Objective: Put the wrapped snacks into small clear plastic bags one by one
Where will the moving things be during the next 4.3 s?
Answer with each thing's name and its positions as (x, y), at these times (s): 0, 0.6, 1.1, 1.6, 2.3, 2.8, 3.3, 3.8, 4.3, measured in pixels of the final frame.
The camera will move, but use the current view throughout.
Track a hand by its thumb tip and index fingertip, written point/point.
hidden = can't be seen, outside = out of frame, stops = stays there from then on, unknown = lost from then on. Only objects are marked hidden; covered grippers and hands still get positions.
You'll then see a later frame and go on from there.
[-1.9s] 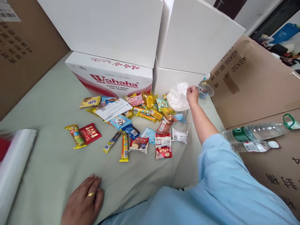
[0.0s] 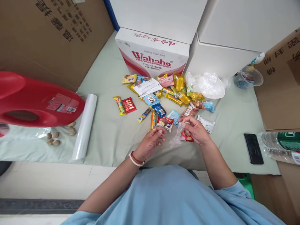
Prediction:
clear plastic bag: (177, 136) (167, 138) (164, 137) (166, 139) (166, 141) (163, 144) (160, 141) (161, 139) (155, 143)
left hand: (165, 132)/(165, 132) (165, 145)/(163, 147) (164, 141)/(163, 144) (160, 145)/(158, 145) (162, 151)/(164, 152) (160, 151)/(166, 149) (156, 145)/(150, 137) (162, 144)/(156, 139) (130, 145)/(130, 148)
right hand: (181, 124)/(183, 124) (169, 132)/(172, 126) (167, 142)/(167, 141) (174, 136)/(172, 137) (170, 137)/(172, 135) (166, 141)/(169, 133) (163, 144)/(167, 135) (168, 138)/(173, 137) (182, 140)/(183, 140)

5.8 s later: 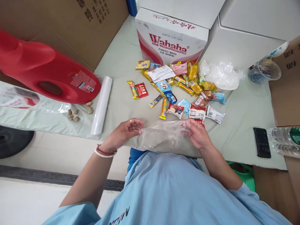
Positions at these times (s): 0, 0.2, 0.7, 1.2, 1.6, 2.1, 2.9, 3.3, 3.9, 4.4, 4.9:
clear plastic bag: (164, 135) (163, 134) (173, 136) (170, 138) (171, 136) (169, 138) (167, 135) (165, 137) stops
white printed paper slips: (161, 74) (161, 74) (161, 74) (161, 74) (161, 74) (161, 74) (161, 74) (161, 74) (161, 74) (160, 76) (171, 74)
red snack packet: (198, 122) (198, 122) (198, 122) (198, 122) (198, 122) (198, 122) (195, 124) (200, 131) stops
light blue snack packet: (164, 86) (164, 86) (164, 86) (164, 86) (164, 86) (164, 86) (164, 86) (164, 86) (166, 82) (183, 98) (183, 98)
left hand: (145, 131)/(143, 125) (131, 118)/(130, 113) (164, 147)/(169, 139) (162, 151)/(169, 143) (161, 152)/(168, 145) (159, 141)/(162, 134) (154, 130)/(157, 120) (156, 136)/(157, 124) stops
right hand: (185, 122)/(184, 125) (187, 121)/(188, 124) (198, 125)/(197, 129) (179, 123)/(176, 123) (179, 118)/(178, 118) (181, 127)/(176, 124) (195, 127)/(192, 119) (198, 126)/(195, 122) (170, 87)/(169, 81) (171, 83)/(162, 70) (168, 89)/(171, 75)

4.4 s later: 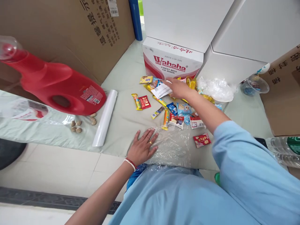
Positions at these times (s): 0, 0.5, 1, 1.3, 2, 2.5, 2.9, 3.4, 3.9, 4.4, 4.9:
clear plastic bag: (170, 147) (170, 147) (170, 147) (170, 147) (170, 147) (170, 147) (170, 147) (170, 147) (170, 147) (165, 148) (166, 140)
white printed paper slips: (162, 90) (172, 88) (164, 141) (163, 142) (170, 147) (165, 142) (163, 146) (171, 143) (160, 145) (165, 143) (166, 142)
left hand: (157, 147)/(158, 135) (157, 146)/(158, 134) (155, 146)/(158, 133) (154, 146)/(157, 132) (154, 147)/(157, 132) (148, 147)/(152, 136) (148, 147)/(153, 136) (148, 147)/(152, 136) (146, 150)/(148, 138) (138, 164)/(142, 165) (141, 132)/(140, 128)
right hand: (172, 95)/(164, 84) (170, 102)/(172, 89) (171, 149)/(168, 136) (167, 150)/(167, 138) (177, 154)/(173, 141) (168, 149)/(170, 140) (169, 151)/(168, 143) (175, 150)/(175, 143) (164, 151)/(162, 139) (186, 168)/(183, 169) (188, 138)/(188, 139)

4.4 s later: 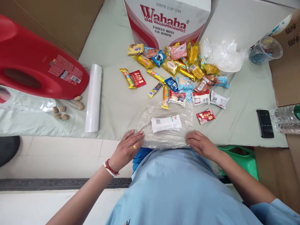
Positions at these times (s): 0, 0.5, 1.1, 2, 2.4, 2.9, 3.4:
clear plastic bag: (166, 128) (167, 121) (170, 121) (169, 122) (175, 119) (171, 120) (161, 121)
left hand: (140, 146)/(144, 145) (138, 112)/(137, 109) (162, 125)/(165, 119) (157, 117)/(150, 113) (161, 125)/(162, 124) (167, 130)/(169, 121) (166, 131)/(170, 125)
right hand: (190, 145)/(187, 146) (190, 116)/(190, 117) (167, 106)/(166, 106) (171, 130)/(164, 131) (170, 130)/(167, 132) (181, 114)/(185, 115) (172, 119)/(171, 120)

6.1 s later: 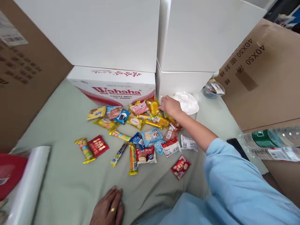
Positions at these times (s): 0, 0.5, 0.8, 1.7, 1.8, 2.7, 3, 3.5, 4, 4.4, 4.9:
clear plastic bag: (163, 100) (154, 160) (154, 165) (154, 196) (146, 194) (148, 195) (140, 198) (136, 198) (139, 203) (140, 204) (149, 192)
right hand: (162, 104)/(164, 103) (156, 167)/(156, 167) (159, 170)/(162, 168) outside/(149, 216) outside/(146, 219) (162, 197)/(158, 181) (154, 197)/(149, 197) (152, 194)/(150, 191) (174, 206)/(170, 193) (156, 181)/(154, 180) (168, 169)/(167, 166)

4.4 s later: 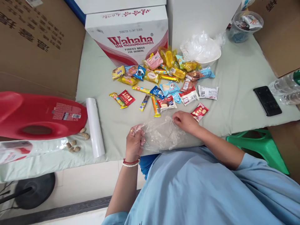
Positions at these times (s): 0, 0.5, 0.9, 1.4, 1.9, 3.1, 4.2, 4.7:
clear plastic bag: (164, 134) (170, 127) (170, 128) (177, 130) (173, 131) stops
light blue snack packet: (170, 88) (170, 88) (170, 88) (170, 88) (170, 88) (170, 88) (173, 87) (183, 90)
red and white chocolate cake packet: (166, 103) (166, 103) (166, 103) (166, 103) (172, 99) (171, 126) stops
left hand: (144, 126)/(143, 126) (160, 130)/(159, 125) (161, 144)/(162, 135) (159, 135)/(156, 123) (161, 136)/(157, 123) (160, 134)/(154, 120) (153, 135)/(152, 124) (154, 134)/(152, 124)
right hand: (175, 121)/(173, 120) (185, 112)/(184, 110) (182, 132)/(177, 132) (188, 112)/(184, 113) (171, 105)/(174, 99) (172, 131)/(167, 122) (181, 100)/(181, 90) (185, 89)/(184, 90)

